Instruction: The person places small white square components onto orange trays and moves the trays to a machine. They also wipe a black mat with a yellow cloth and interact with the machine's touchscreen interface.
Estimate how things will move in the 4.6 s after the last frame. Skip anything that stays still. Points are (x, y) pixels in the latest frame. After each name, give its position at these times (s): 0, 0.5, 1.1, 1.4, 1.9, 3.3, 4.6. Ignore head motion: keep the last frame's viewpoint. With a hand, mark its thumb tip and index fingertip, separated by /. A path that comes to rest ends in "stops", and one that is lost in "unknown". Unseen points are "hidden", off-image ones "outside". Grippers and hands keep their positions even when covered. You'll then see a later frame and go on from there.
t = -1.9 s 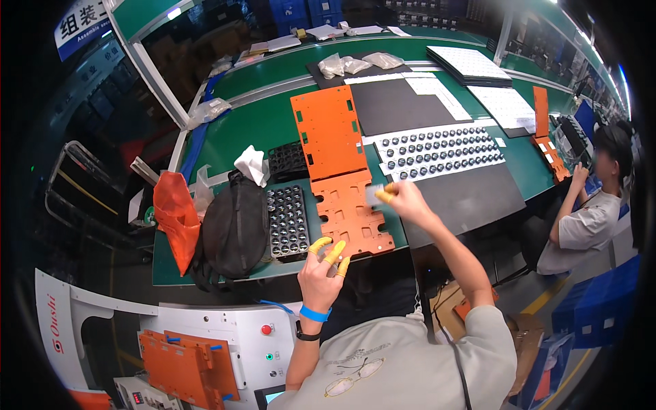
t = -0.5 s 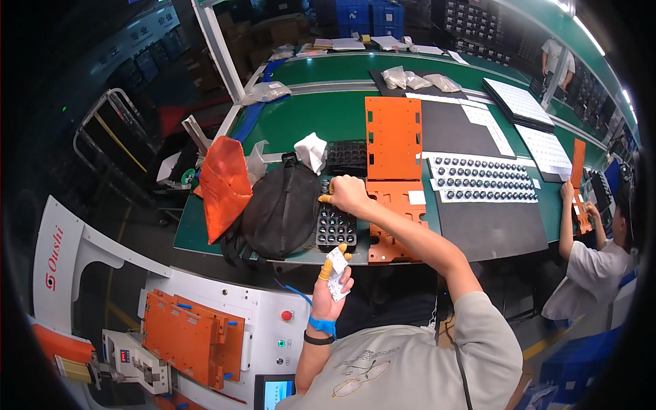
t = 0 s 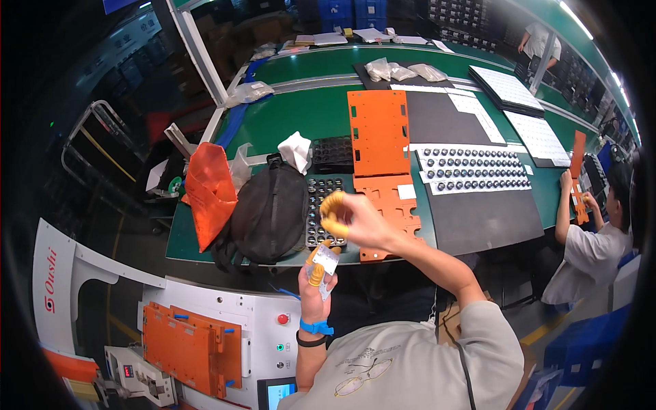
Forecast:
small white square plate: (326, 259) (331, 263) (345, 260) (350, 260) (371, 273) hidden (413, 210)
small white square plate: hidden hidden hidden hidden hidden (368, 283) (353, 262)
small black round lens: (334, 215) (340, 256) (351, 255) (357, 254) (381, 264) hidden hidden
left hand: (313, 266)/(324, 252) (328, 270)/(329, 250) (356, 270)/(338, 244) (358, 270)/(344, 243) (349, 262)/(378, 257) (371, 277)/(378, 270) (338, 254)/(357, 242)
right hand: (325, 226)/(326, 215) (351, 264)/(341, 247) (363, 263)/(362, 249) (364, 263)/(362, 245) (385, 273)/(383, 253) (373, 198)/(397, 205) (378, 256)/(374, 241)

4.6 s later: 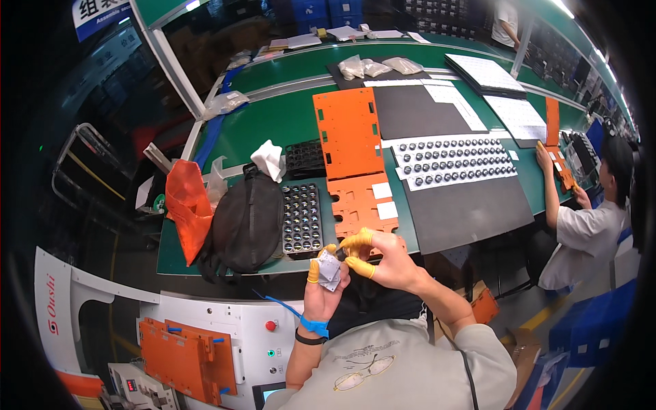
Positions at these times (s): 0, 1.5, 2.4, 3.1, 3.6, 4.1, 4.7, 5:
small white square plate: (328, 268) (341, 274) (395, 232) stops
small white square plate: hidden hidden (358, 277) (326, 278) (319, 279) (298, 270) (308, 277) (315, 278)
small black round lens: (341, 254) (350, 268) hidden hidden hidden hidden hidden hidden
small black round lens: hidden hidden hidden hidden (290, 185) (304, 259) (318, 272) (324, 273)
left hand: (312, 260)/(332, 247) (323, 270)/(346, 254) (348, 262)/(372, 262) (329, 276)/(336, 262) (301, 276)/(329, 259) (284, 279)/(292, 255) (300, 278)/(309, 259) (302, 271)/(320, 262)
right hand: (350, 260)/(345, 246) (356, 279)/(350, 259) (399, 231)/(410, 238) (331, 203)/(346, 200) (289, 190)/(291, 179) (312, 268)/(300, 248) (328, 279)/(313, 263) (334, 278)/(323, 264)

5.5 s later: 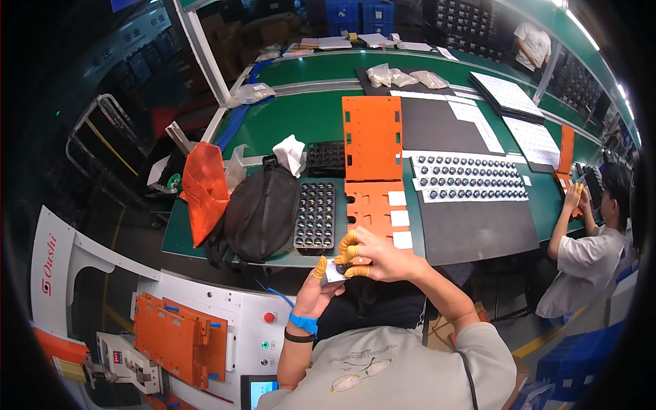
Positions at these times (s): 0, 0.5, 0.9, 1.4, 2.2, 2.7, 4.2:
black plastic compartment tray: (315, 215) (315, 215) (315, 215) (315, 215) (315, 215) (315, 215) (337, 173)
small white square plate: (334, 271) (353, 243) (381, 236) (348, 199) (349, 198) (354, 199) (354, 199)
small black round lens: (342, 269) (357, 237) hidden hidden hidden hidden hidden
left hand: (316, 257)/(339, 261) (341, 246)/(354, 244) (371, 239)/(377, 239) (341, 200)/(332, 203) (343, 202)/(336, 206) (325, 243)/(320, 224) (280, 269)/(286, 254)
right hand: (349, 273)/(344, 260) (357, 248)/(356, 232) (380, 242)/(373, 233) (374, 245)/(371, 232) (367, 249)/(366, 239) (362, 249)/(360, 237) (345, 153)/(334, 147)

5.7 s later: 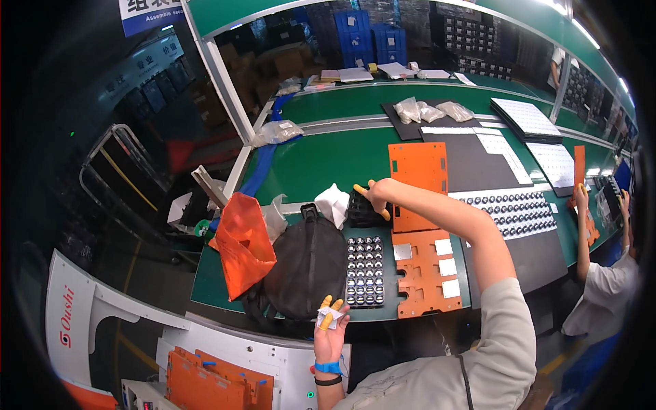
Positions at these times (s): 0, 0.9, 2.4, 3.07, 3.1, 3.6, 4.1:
small white square plate: (329, 316) (339, 315) (386, 329) (390, 321) (390, 320) (415, 297) (413, 284)
small white square plate: hidden hidden (371, 340) (369, 329) (370, 327) (386, 309) hidden
small black round lens: hidden (374, 299) (385, 324) (388, 313) (388, 313) hidden hidden
left hand: (326, 314)/(328, 299) (335, 317)/(337, 303) (393, 336)/(374, 312) (384, 325)/(384, 313) (386, 324)/(386, 312) (404, 301)/(401, 295) (403, 281)/(397, 279)
right hand: (388, 218)/(358, 187) (376, 301)/(385, 293) (394, 329)/(385, 316) (393, 323)/(391, 307) (393, 320)/(392, 306) (410, 306)/(419, 300) (416, 296)/(419, 298)

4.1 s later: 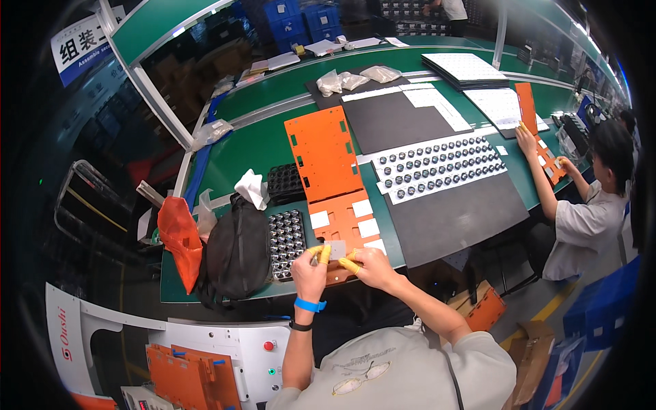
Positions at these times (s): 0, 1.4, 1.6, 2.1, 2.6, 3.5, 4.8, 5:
small white square plate: (335, 250) (324, 239) stops
small white square plate: hidden hidden hidden (280, 303) (289, 296) (308, 291) (333, 260) (332, 261)
small black round lens: hidden hidden hidden (304, 266) (295, 276) (311, 284) hidden hidden
left hand: (326, 249)/(321, 248) (318, 252)/(307, 247) (293, 273)/(294, 270) (289, 301)/(283, 294) (290, 308)/(279, 278) (328, 295)/(297, 274) (328, 265)/(326, 256) (325, 261)/(324, 261)
right hand: (342, 263)/(350, 264) (341, 264)/(339, 262) (321, 267)/(321, 258) (308, 260)/(311, 251) (304, 283)/(302, 269) (314, 288)/(315, 275) (336, 267)/(330, 252) (337, 267)/(330, 255)

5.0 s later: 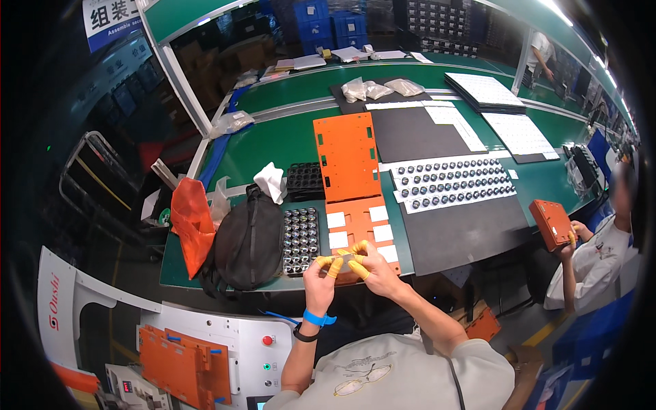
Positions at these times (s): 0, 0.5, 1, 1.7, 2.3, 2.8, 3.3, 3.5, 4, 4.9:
orange hinged tray: (354, 199) (354, 199) (352, 201) (361, 236) (362, 237) (362, 237) (362, 237) (362, 237) (362, 237) hidden
orange hinged tray: (551, 224) (551, 224) (551, 224) (551, 224) (492, 226) (496, 228) (493, 224) (487, 227) (489, 225) (197, 370)
left hand: (338, 260)/(337, 260) (336, 259)/(327, 264) (337, 262)/(329, 269) (328, 272)/(333, 277) (334, 282)/(333, 274) (343, 299)/(341, 288) (334, 299)/(336, 288) (338, 301)/(342, 291) (344, 302)/(352, 295) (280, 338)/(272, 314)
right hand: (350, 267)/(344, 255) (371, 267)/(365, 254) (363, 166)/(380, 148) (390, 260)/(380, 241) (499, 253)/(492, 257) (509, 237)/(503, 248) (519, 235)/(512, 236) (515, 232)/(509, 241) (509, 230)/(504, 226) (335, 316)/(331, 301)

